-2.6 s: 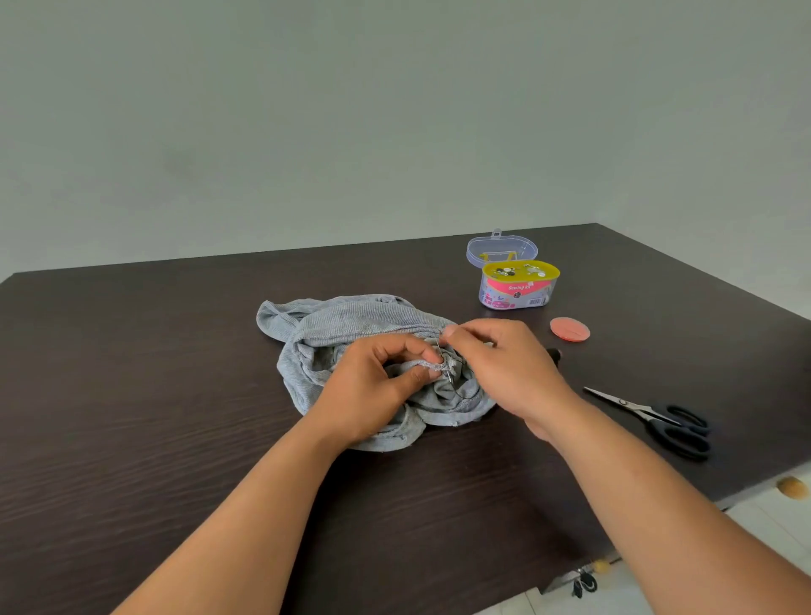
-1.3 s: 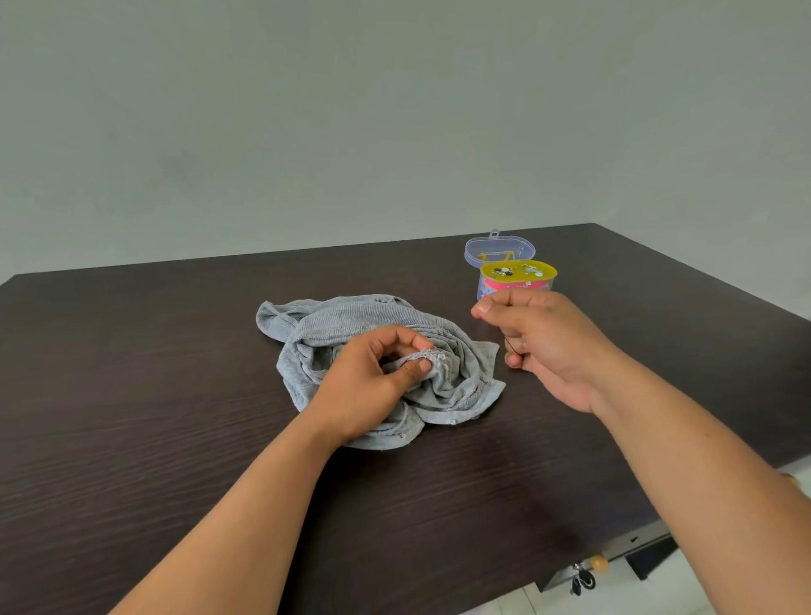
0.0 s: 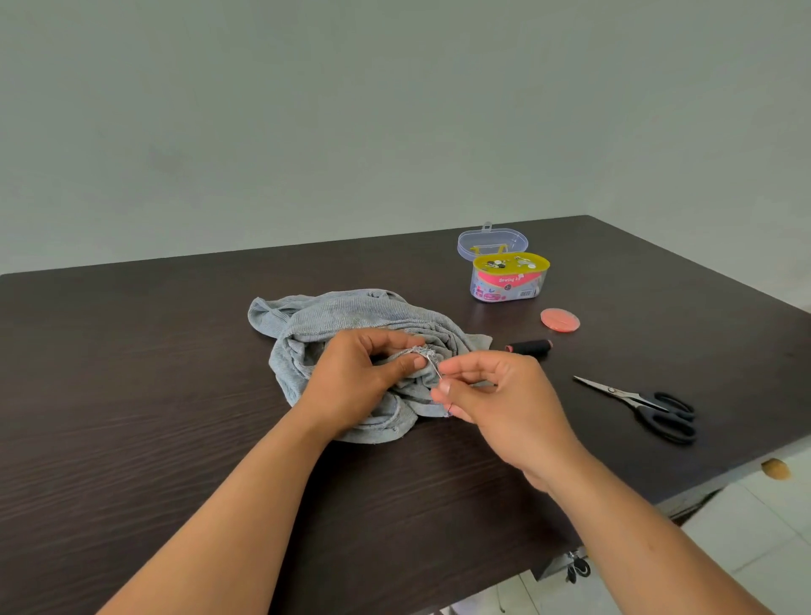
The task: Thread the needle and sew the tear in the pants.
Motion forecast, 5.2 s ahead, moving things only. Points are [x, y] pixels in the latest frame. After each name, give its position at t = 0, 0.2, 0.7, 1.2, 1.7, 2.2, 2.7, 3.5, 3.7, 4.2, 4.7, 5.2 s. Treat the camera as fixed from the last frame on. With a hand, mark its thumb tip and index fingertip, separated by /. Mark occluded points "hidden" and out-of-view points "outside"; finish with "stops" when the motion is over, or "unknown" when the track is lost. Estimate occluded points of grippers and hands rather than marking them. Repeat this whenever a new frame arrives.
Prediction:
sewing needle: [436, 369] [436, 371] [435, 368] [433, 367] [431, 343] [442, 343] [527, 284] [435, 365] stops
left hand: [424, 359]/[426, 340] [424, 358]/[424, 344] [426, 361]/[427, 349] [423, 356]/[425, 348] [425, 361]/[432, 353] [424, 363]/[432, 358] [418, 353]/[426, 356] [421, 356]/[425, 346] [422, 355]/[426, 346] [420, 355]/[419, 348] [423, 358]/[420, 351] [424, 359]/[418, 358]
right hand: [439, 385]/[436, 370] [442, 386]/[443, 372] [442, 380]/[454, 369] [431, 384]/[446, 371] [452, 338]/[458, 339] [444, 316]/[431, 330] [526, 289]/[519, 294] [448, 373]/[433, 360] [439, 380]/[434, 362] [446, 376]/[456, 369] [445, 379]/[459, 373] [441, 373]/[463, 369]

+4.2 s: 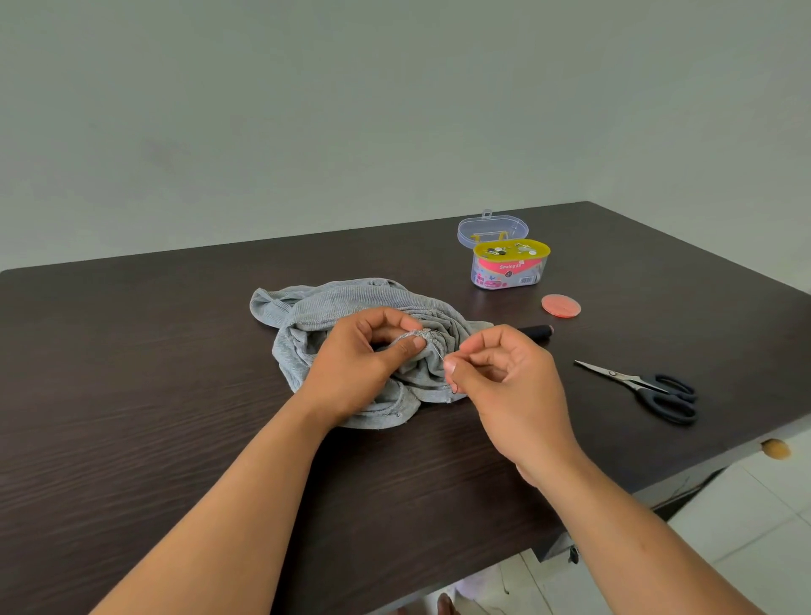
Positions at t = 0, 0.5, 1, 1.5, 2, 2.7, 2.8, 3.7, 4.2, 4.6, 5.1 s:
sewing needle: [441, 354] [440, 353] [436, 351] [436, 353] [434, 356] [432, 340] [432, 340] [481, 283] [445, 343] [450, 339] [456, 336]
left hand: [422, 341]/[420, 335] [425, 344]/[422, 338] [425, 345]/[420, 344] [428, 361]/[431, 360] [423, 349]/[423, 344] [426, 355]/[430, 350] [426, 356]/[431, 353] [430, 355]/[433, 352] [426, 353]/[428, 350] [428, 352]/[427, 333] [429, 347]/[426, 332]
right hand: [448, 362]/[458, 354] [446, 364]/[461, 358] [443, 358]/[464, 354] [443, 357]/[474, 351] [435, 370]/[457, 353] [463, 337]/[458, 330] [457, 318]/[444, 318] [483, 274]/[474, 283] [450, 341]/[443, 339] [459, 327]/[457, 340] [460, 326]/[456, 338]

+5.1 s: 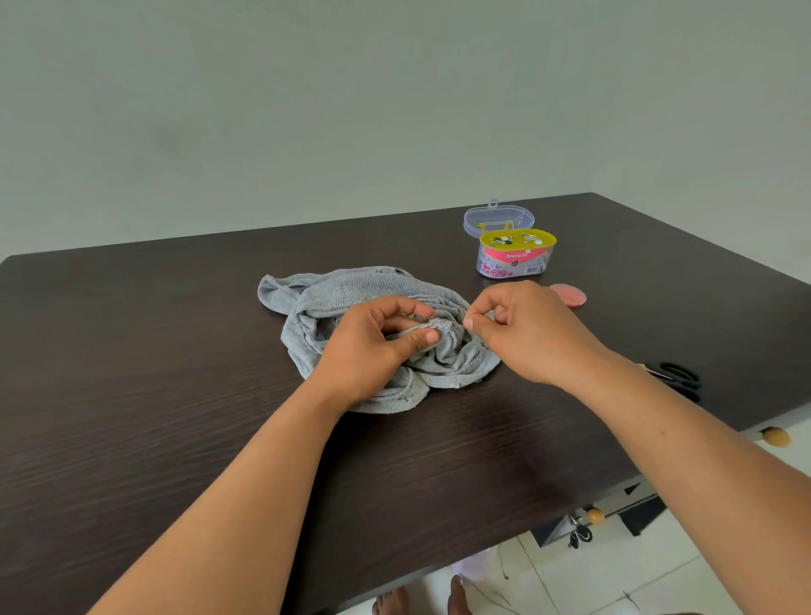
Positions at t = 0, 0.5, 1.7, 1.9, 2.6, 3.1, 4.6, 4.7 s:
sewing needle: [463, 322] [489, 289] [446, 337] [442, 336] [440, 333] [434, 319] [457, 270] [456, 272]
left hand: [436, 333]/[433, 319] [424, 335]/[430, 332] [434, 336]/[431, 300] [436, 337]/[432, 303] [434, 334]/[426, 282] [435, 338]/[433, 277] [436, 352]/[427, 297] [432, 356]/[432, 299]
right hand: [467, 313]/[463, 324] [509, 288]/[476, 276] [451, 343]/[462, 331] [448, 346]/[462, 337] [442, 352]/[465, 336] [446, 326]/[467, 325] [461, 258]/[455, 267] [459, 260]/[453, 267]

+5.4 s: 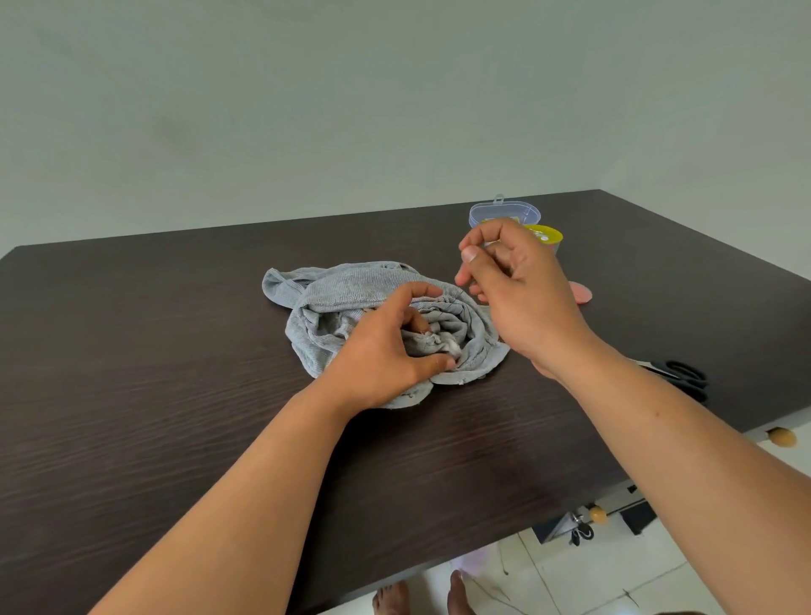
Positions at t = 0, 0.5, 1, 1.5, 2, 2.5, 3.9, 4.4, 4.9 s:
grey pants: [370, 299] [370, 298] [368, 299] [366, 297] [366, 298] [368, 300] [369, 302] [369, 300] [397, 338]
sewing needle: [464, 261] [489, 235] [454, 323] [452, 331] [449, 331] [437, 319] [482, 238] [460, 263] [426, 269]
left hand: [455, 359]/[441, 292] [443, 337]/[430, 261] [436, 329]/[410, 253] [437, 328]/[409, 249] [441, 331]/[407, 246] [443, 333]/[412, 247] [445, 341]/[422, 253] [444, 321]/[455, 305] [438, 282]/[448, 278]
right hand: [468, 248]/[460, 250] [498, 225]/[490, 227] [463, 331]/[453, 321] [457, 338]/[465, 328] [456, 334]/[470, 321] [443, 326]/[476, 318] [477, 229]/[463, 240] [455, 225]/[446, 238] [405, 235]/[406, 249]

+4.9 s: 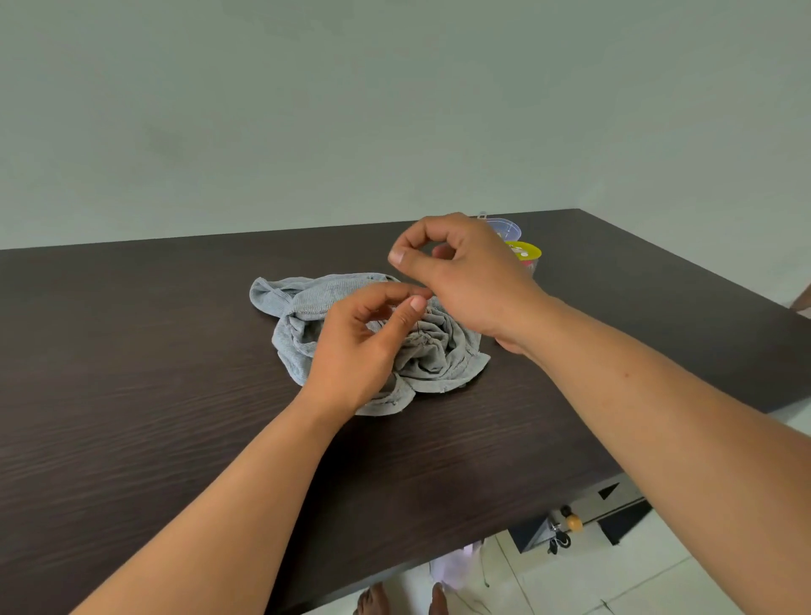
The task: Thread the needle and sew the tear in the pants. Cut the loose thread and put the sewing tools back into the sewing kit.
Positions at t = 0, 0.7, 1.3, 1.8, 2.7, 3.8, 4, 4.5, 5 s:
sewing needle: [412, 281] [383, 268] [367, 268] [356, 267] [357, 269] [356, 267] [356, 267] [361, 269] [360, 276]
black-handled scissors: [624, 383] [624, 383] [617, 384] [611, 383] [562, 333] [454, 333] [457, 332] [588, 340] [610, 380]
left hand: [423, 294]/[433, 290] [397, 288]/[409, 285] [383, 286]/[394, 284] [369, 280]/[384, 283] [369, 280]/[380, 279] [369, 282]/[381, 282] [369, 282]/[382, 283] [374, 285]/[387, 285] [377, 289]/[389, 292]
right hand: [392, 249]/[392, 262] [576, 335]/[548, 336] [636, 376]/[618, 368] [623, 394]/[608, 371] [574, 350]/[563, 323] [447, 354]/[444, 321] [460, 349]/[451, 328] [579, 364]/[600, 345] [606, 399]/[619, 389]

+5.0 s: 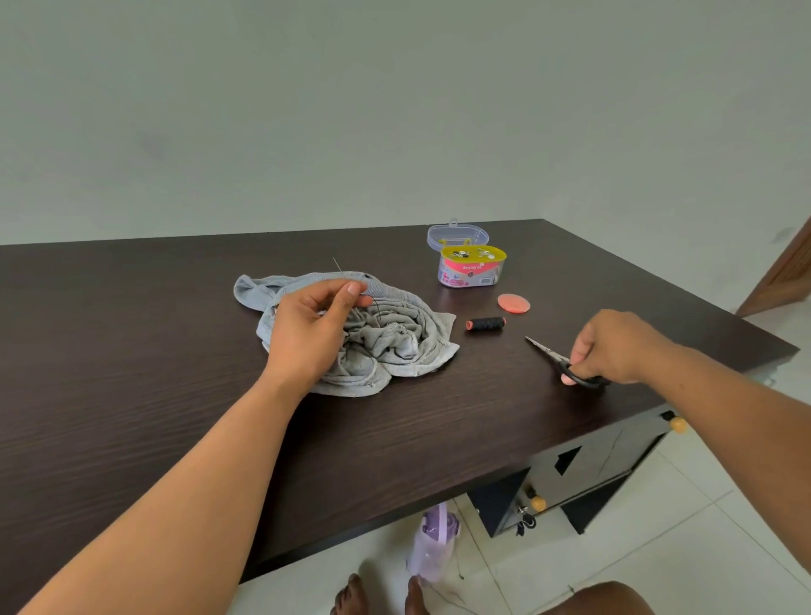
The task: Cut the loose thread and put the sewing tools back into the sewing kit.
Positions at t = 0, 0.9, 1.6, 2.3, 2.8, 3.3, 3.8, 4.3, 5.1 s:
sewing needle: [338, 268] [484, 269] [550, 252] [510, 280] [515, 272] [515, 277] [526, 263] [507, 232] hidden
black thread spool: [485, 325] [485, 325] [495, 325] [483, 295] [490, 295] [490, 296] [500, 274] [482, 239] [464, 256]
left hand: [354, 280]/[365, 283] [477, 284]/[483, 307] [501, 311]/[484, 286] [479, 303]/[479, 291] [481, 305]/[481, 294] [482, 304]/[485, 295] [475, 286]/[468, 278] [475, 279]/[425, 254] [477, 274]/[455, 267]
right hand: [563, 383]/[573, 373] [487, 267]/[480, 263] [553, 251]/[546, 258] [535, 269]/[515, 271] [530, 274]/[522, 264] [508, 286]/[497, 271] [520, 271]/[513, 263] [500, 235]/[495, 229] [492, 249]/[481, 236]

